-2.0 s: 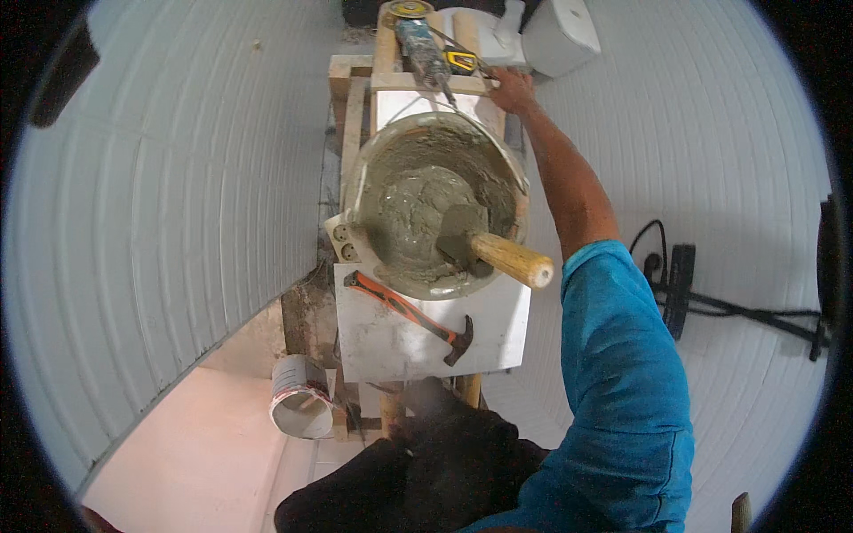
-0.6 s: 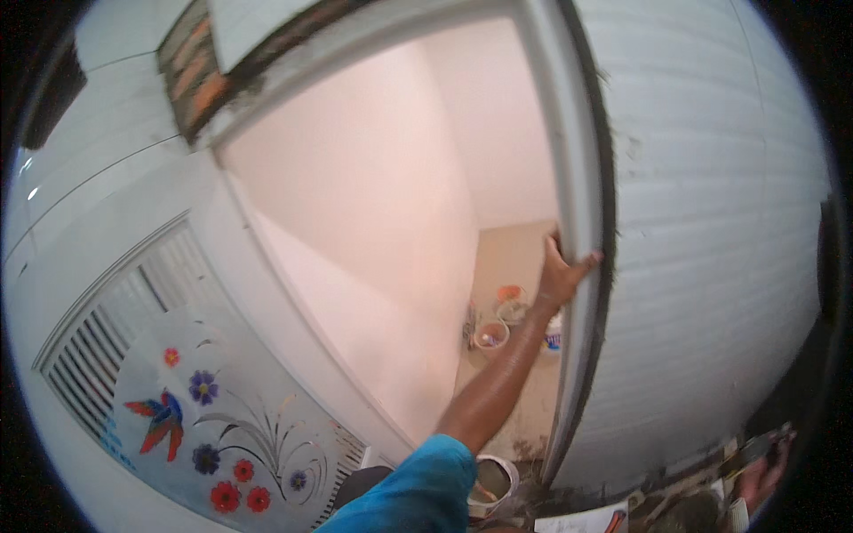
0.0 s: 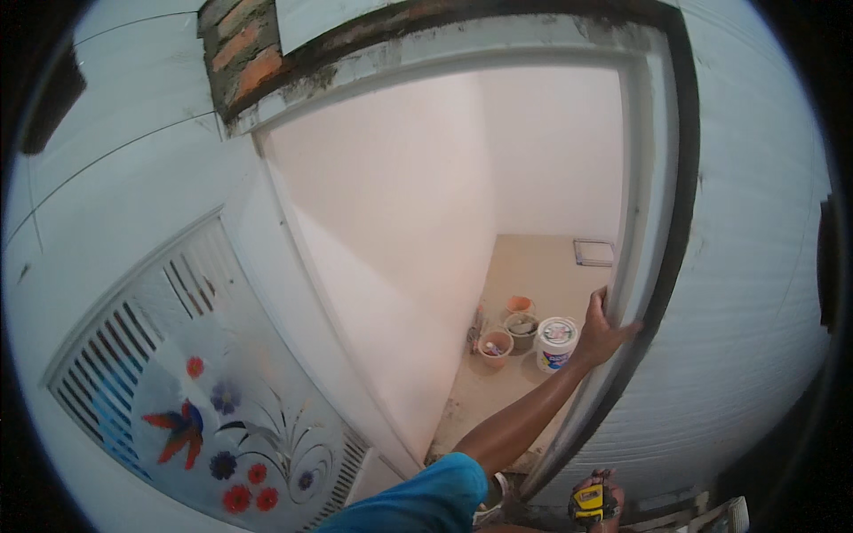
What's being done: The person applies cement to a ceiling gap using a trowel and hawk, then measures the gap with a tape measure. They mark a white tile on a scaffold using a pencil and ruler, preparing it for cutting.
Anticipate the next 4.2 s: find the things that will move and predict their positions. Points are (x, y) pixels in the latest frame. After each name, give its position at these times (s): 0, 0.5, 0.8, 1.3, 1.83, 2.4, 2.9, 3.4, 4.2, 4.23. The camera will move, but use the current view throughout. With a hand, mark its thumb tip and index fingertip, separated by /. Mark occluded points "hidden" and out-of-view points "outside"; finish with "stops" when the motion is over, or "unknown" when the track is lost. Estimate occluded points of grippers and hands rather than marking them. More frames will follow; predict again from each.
yellow and black tape measure: (589, 501) (636, 475) (634, 488) (550, 171) (412, 5) outside hidden outside outside outside
left hand: (640, 324)/(609, 289) (630, 388)/(598, 358) (693, 466)/(682, 347) (517, 115)/(559, 197) outside/(396, 29) outside/(273, 7) (209, 13)/(220, 24) (211, 20)/(222, 31) stops
right hand: (605, 477)/(611, 466) (648, 438)/(638, 434) (657, 432)/(641, 431) (549, 131)/(575, 85) outside outside outside outside stops

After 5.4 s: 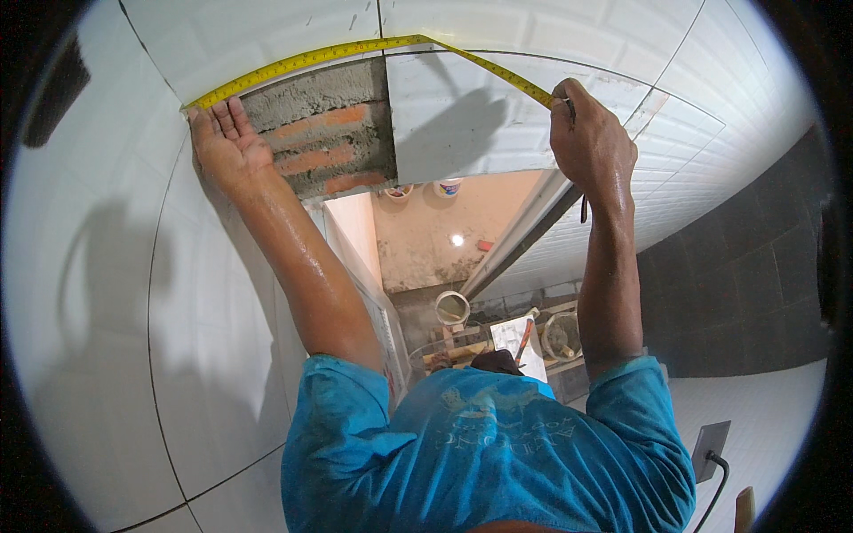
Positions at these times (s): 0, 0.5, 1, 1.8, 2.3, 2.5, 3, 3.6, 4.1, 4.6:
left hand: (195, 112)/(203, 106) (197, 115)/(204, 108) (212, 113)/(219, 110) (208, 114)/(213, 111) unknown
right hand: (567, 104)/(564, 109) (566, 108)/(567, 113) (572, 118)/(571, 121) (569, 112)/(571, 111) outside unknown

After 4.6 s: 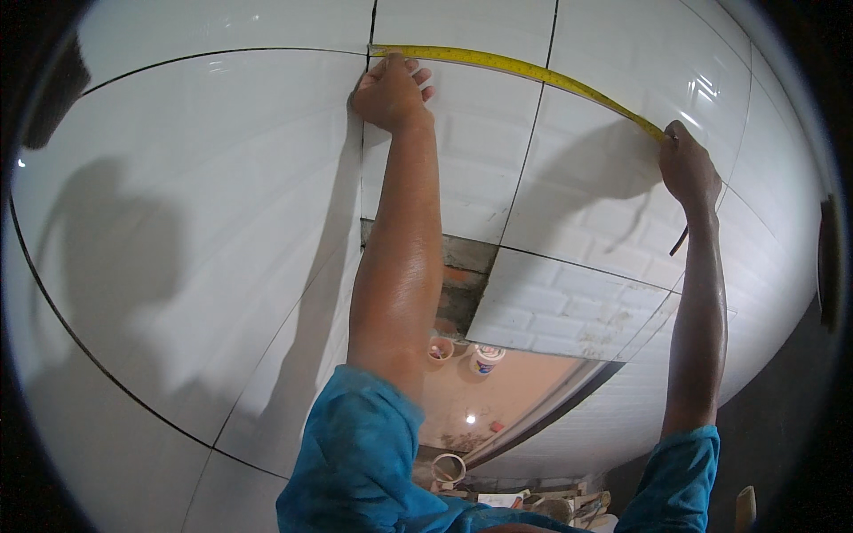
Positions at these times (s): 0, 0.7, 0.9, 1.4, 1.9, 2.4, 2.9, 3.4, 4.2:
yellow and black tape measure: (672, 141) (669, 143) (667, 143) (671, 142) (666, 205) (578, 369) (557, 357) (552, 355) (538, 372)
left hand: (396, 56)/(396, 60) (391, 63)/(391, 57) (390, 59)/(388, 55) (419, 67)/(413, 58) (480, 96)/(489, 93) (413, 316)/(412, 315) (388, 308)/(385, 311) (380, 308)/(378, 306) (379, 309)/(377, 304)
right hand: (669, 137)/(668, 140) (669, 144)/(666, 141) (668, 145)/(664, 140) (666, 138)/(665, 134) (675, 193)/(672, 191) (579, 363)/(581, 360) (556, 357)/(558, 349) (550, 358)/(554, 346) (538, 370)/(539, 369)

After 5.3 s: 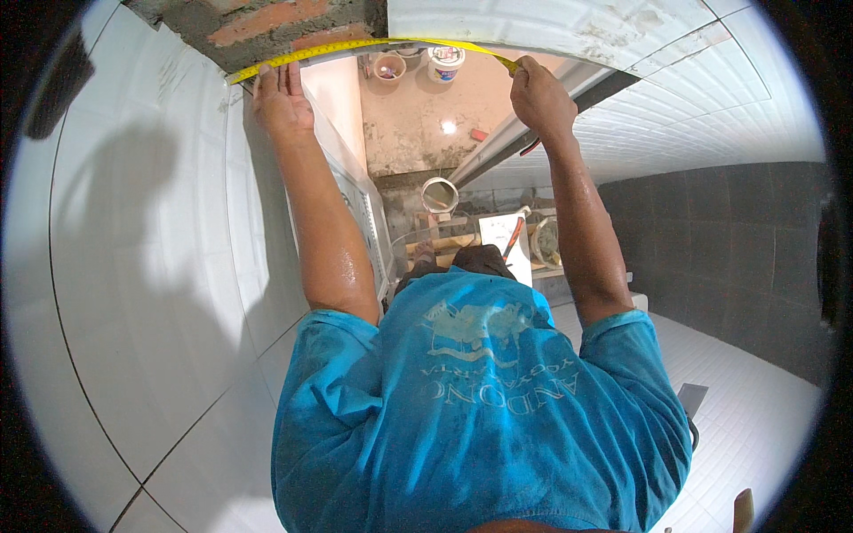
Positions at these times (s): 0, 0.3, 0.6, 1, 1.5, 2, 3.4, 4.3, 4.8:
yellow and black tape measure: (521, 75) (520, 73) (520, 72) (524, 71) (536, 71) outside outside outside outside
left hand: (265, 68)/(267, 63) (264, 69)/(267, 63) (266, 69)/(268, 64) (270, 67)/(273, 62) (256, 65)/(261, 59) outside outside outside outside
right hand: (523, 71)/(520, 73) (523, 74)/(522, 75) (524, 68)/(521, 70) (524, 67)/(524, 69) (537, 70)/(536, 68) outside outside outside outside

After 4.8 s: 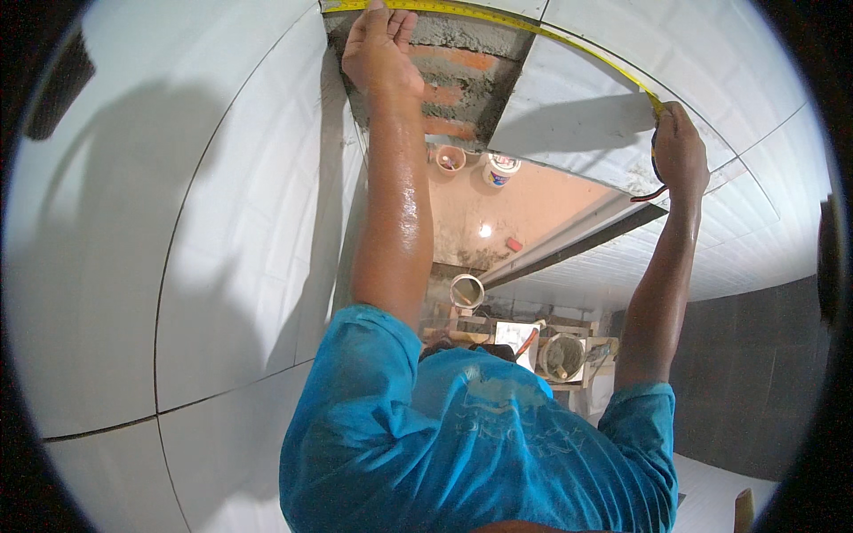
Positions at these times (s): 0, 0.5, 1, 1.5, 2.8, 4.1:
yellow and black tape measure: (661, 124) (665, 128) (671, 121) (673, 117) (666, 123) (586, 192)
left hand: (373, 11)/(368, 6) (381, 16)/(372, 6) (373, 7)/(362, 10) (374, 3)/(366, 6) (367, 4)/(366, 4) (377, 125)/(381, 121)
right hand: (664, 113)/(660, 112) (667, 117)/(663, 112) (671, 119)/(666, 110) (675, 116)/(668, 109) (668, 116)/(661, 113) (587, 189)/(585, 186)

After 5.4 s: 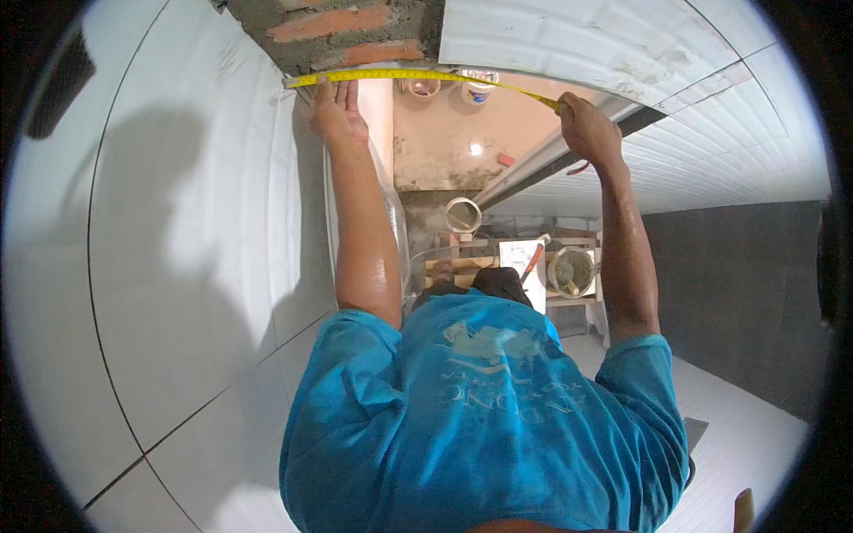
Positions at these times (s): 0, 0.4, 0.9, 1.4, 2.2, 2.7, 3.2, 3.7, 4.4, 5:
yellow and black tape measure: (565, 112) (563, 218) (561, 274) (538, 271) (505, 267) (500, 247) (520, 221) (523, 215) (506, 201) (508, 198)
orange-handled claw hammer: (532, 263) (532, 263) (532, 263) (532, 263) (532, 263) (532, 263) (532, 263) (532, 263) (523, 267) (561, 328)
left hand: (317, 78)/(321, 75) (447, 136)/(451, 136) (542, 264)/(532, 262) (481, 292)/(473, 289) (506, 251)/(508, 271) (507, 235)/(503, 246) (527, 205)/(527, 219) (528, 198)/(531, 211) (513, 187)/(516, 198) (515, 182)/(516, 195)
right hand: (564, 106)/(565, 106) (556, 213)/(555, 211) (551, 293)/(560, 264) (531, 324)/(529, 324) (509, 267)/(522, 262) (543, 284)/(544, 286) (536, 270)/(532, 270) (558, 303)/(556, 296) (512, 279)/(516, 280) (544, 340)/(549, 341)

